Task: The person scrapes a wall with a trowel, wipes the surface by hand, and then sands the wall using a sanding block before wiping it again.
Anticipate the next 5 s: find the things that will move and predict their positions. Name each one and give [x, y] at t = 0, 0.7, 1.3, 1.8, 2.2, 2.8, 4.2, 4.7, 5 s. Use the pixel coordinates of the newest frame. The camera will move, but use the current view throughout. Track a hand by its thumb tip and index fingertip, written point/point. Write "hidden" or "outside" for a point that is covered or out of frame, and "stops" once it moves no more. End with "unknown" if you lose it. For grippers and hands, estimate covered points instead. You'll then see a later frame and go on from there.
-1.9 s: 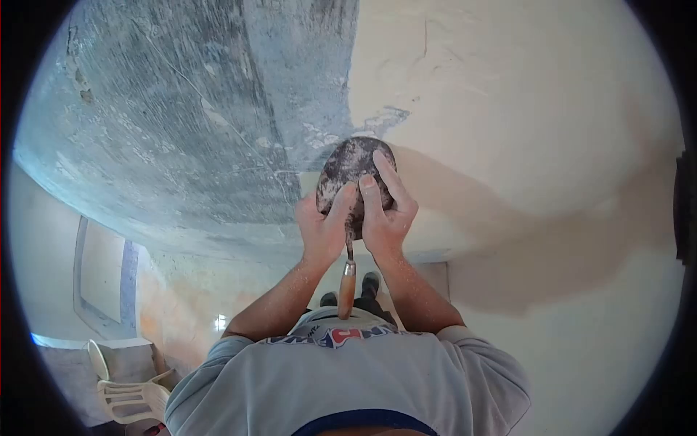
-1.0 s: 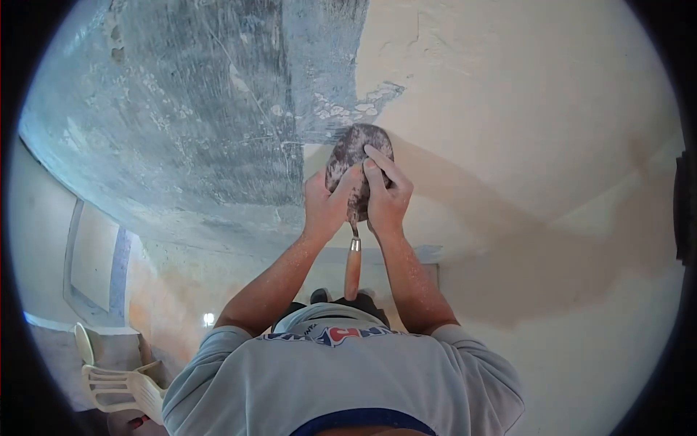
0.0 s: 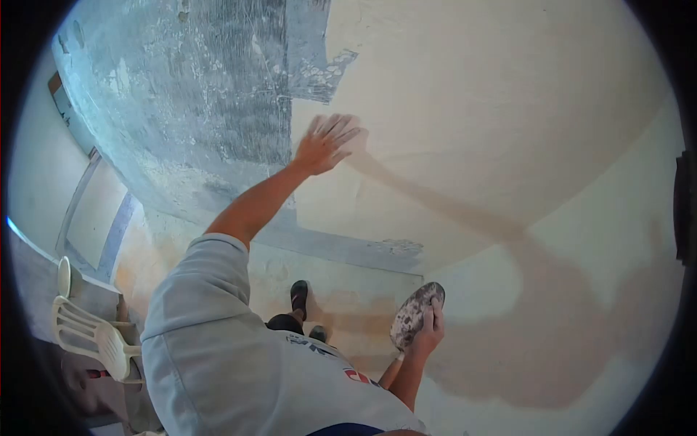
oval-bladed trowel with wooden handle: [415, 318] [400, 312] [357, 221] [330, 111] [339, 87] [337, 82] [339, 80] [344, 75] [345, 78]
left hand: [349, 152]/[357, 128] [316, 171]/[324, 138] [347, 216]/[357, 207] [326, 114]/[329, 100] [326, 90]/[333, 75] [326, 76]/[335, 67] [330, 67]/[342, 59] [337, 58]/[349, 51] [337, 62]/[350, 58]
right hand: [431, 308]/[434, 298] [410, 301]/[413, 288] [368, 214]/[380, 198] [344, 104]/[360, 90] [349, 82]/[362, 69] [347, 81]/[363, 68] [353, 77]/[371, 68] [355, 76]/[375, 69] [356, 76]/[380, 68]

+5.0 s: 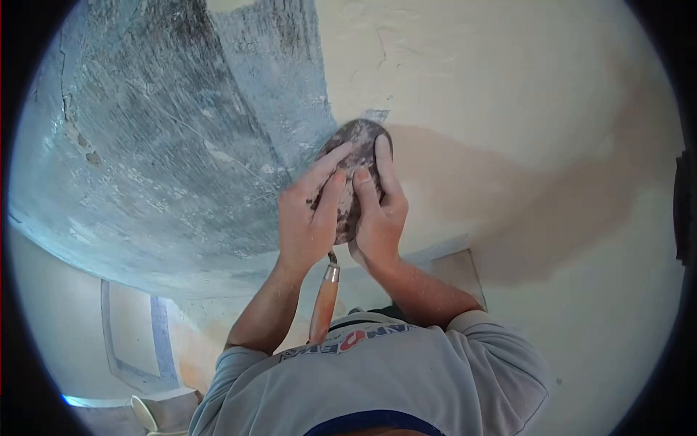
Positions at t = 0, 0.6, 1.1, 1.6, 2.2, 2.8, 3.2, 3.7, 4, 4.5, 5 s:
oval-bladed trowel with wooden handle: [352, 182] [365, 181] [347, 190] [342, 183] [348, 172] [342, 181] [334, 184] [341, 176] [344, 172] [339, 185] [356, 172]
left hand: [338, 175]/[347, 155] [353, 179]/[358, 159] [337, 193]/[333, 171] [326, 181]/[330, 161] [329, 169]/[335, 150] [326, 176]/[335, 160] [318, 176]/[327, 160] [325, 167]/[334, 151] [326, 165]/[334, 150] [329, 171]/[337, 153] [341, 164]/[346, 146]
right hand: [362, 171]/[379, 141] [376, 175]/[388, 147] [355, 190]/[374, 149] [345, 177]/[351, 149] [348, 169]/[360, 140] [346, 172]/[361, 143] [337, 178]/[348, 148] [346, 170]/[355, 140] [346, 169]/[357, 139] [351, 169]/[367, 135] [356, 167]/[368, 132]

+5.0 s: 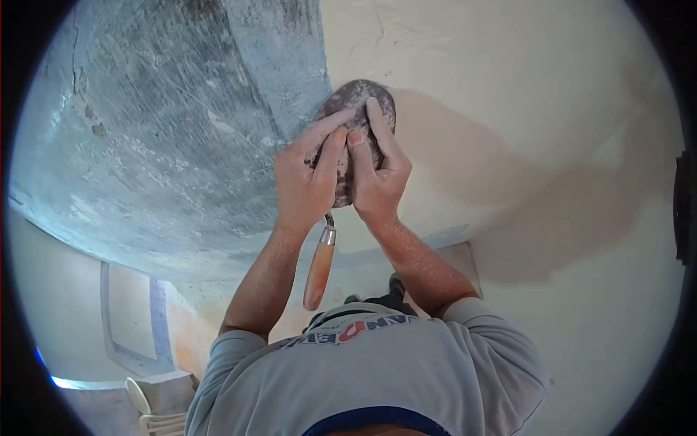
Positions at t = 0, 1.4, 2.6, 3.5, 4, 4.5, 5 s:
oval-bladed trowel with wooden handle: [353, 144] [455, 233] [503, 248] [399, 180] [344, 163] [334, 157] [330, 155]
left hand: [338, 135]/[344, 119] [410, 220]/[418, 208] [335, 102]/[313, 75] [333, 164]/[316, 121] [334, 182]/[337, 172] [317, 164]/[326, 182] [312, 159]/[318, 179]
right hand: [353, 139]/[367, 107] [440, 271]/[441, 282] [506, 268]/[490, 280] [396, 224]/[430, 177] [339, 192]/[385, 153] [326, 187]/[370, 150] [319, 184]/[366, 150]

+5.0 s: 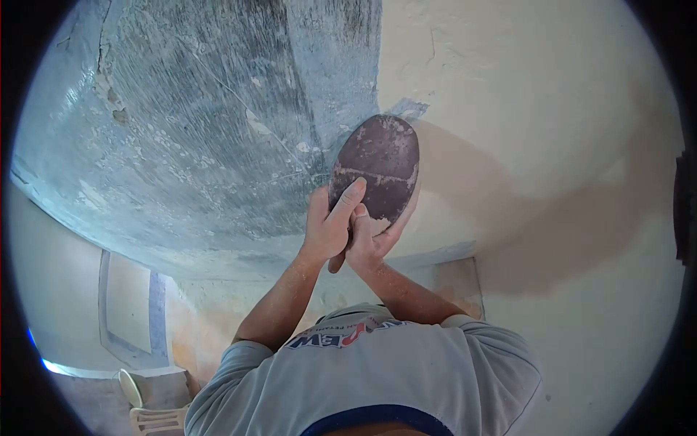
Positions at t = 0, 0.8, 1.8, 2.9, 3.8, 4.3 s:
left hand: [356, 180]/[358, 201] [370, 173]/[372, 196] [363, 176]/[370, 188] [373, 193]/[336, 148] [378, 179]/[362, 149] [371, 183]/[360, 151]
right hand: [360, 208]/[412, 175] [371, 201]/[426, 170] [366, 204]/[423, 172] [391, 200]/[420, 159] [396, 193]/[420, 153] [396, 195]/[415, 152]

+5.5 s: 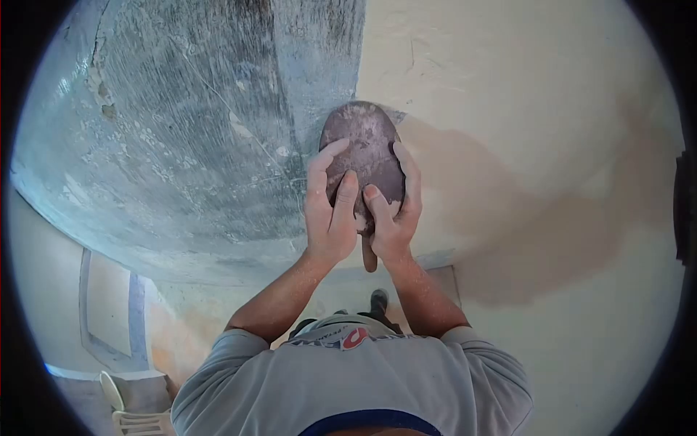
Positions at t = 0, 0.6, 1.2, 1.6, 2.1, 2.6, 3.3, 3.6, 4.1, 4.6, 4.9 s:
oval-bladed trowel with wooden handle: [363, 168] [365, 169] [369, 164] [372, 174] [370, 171] [366, 175] [363, 175] [363, 173] [382, 222] [365, 217] [364, 214]
left hand: [349, 179]/[341, 144] [353, 182]/[346, 149] [358, 175]/[352, 142] [361, 182]/[358, 152] [356, 181]/[353, 150] [352, 183]/[349, 152] [347, 180]/[347, 153] [348, 178]/[349, 151] [375, 226]/[347, 183] [358, 219]/[363, 222] [360, 217]/[360, 216]
right hand: [373, 193]/[397, 153] [374, 195]/[399, 154] [379, 187]/[404, 147] [381, 196]/[405, 156] [378, 195]/[403, 155] [374, 197]/[401, 160] [371, 198]/[397, 159] [372, 195]/[398, 156] [387, 245]/[415, 209] [367, 236]/[392, 209] [364, 236]/[389, 211]

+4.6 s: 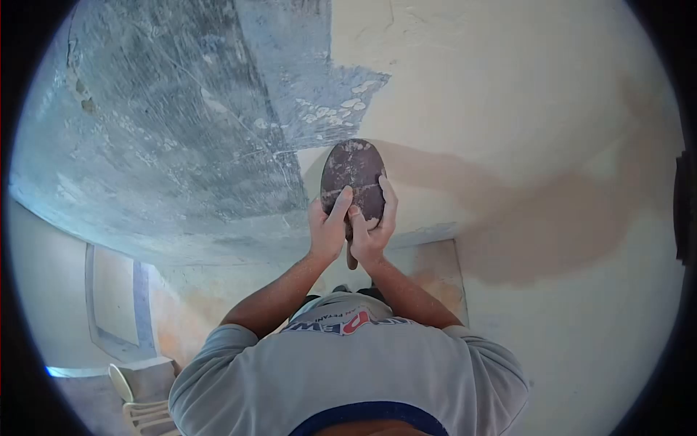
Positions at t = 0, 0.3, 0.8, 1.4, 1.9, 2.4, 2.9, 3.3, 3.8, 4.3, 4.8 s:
oval-bladed trowel with wooden handle: [353, 189] [351, 186] [349, 182] [349, 180] [345, 183] [345, 175] [342, 172] [339, 176] [344, 161] [353, 158] [381, 175]
left hand: [345, 190]/[351, 194] [346, 189]/[348, 187] [342, 186]/[343, 189] [342, 181]/[342, 186] [340, 185]/[340, 190] [341, 179]/[339, 178] [339, 176]/[338, 175] [335, 176]/[334, 180] [340, 170]/[338, 175] [343, 161]/[345, 168] [351, 176]/[362, 172]
right hand: [356, 209]/[382, 180] [352, 208]/[378, 181] [347, 202]/[376, 177] [347, 200]/[377, 175] [344, 204]/[372, 180] [345, 194]/[374, 169] [341, 192]/[369, 167] [341, 194]/[367, 166] [344, 182]/[371, 154] [352, 189]/[392, 152] [378, 232]/[425, 186]

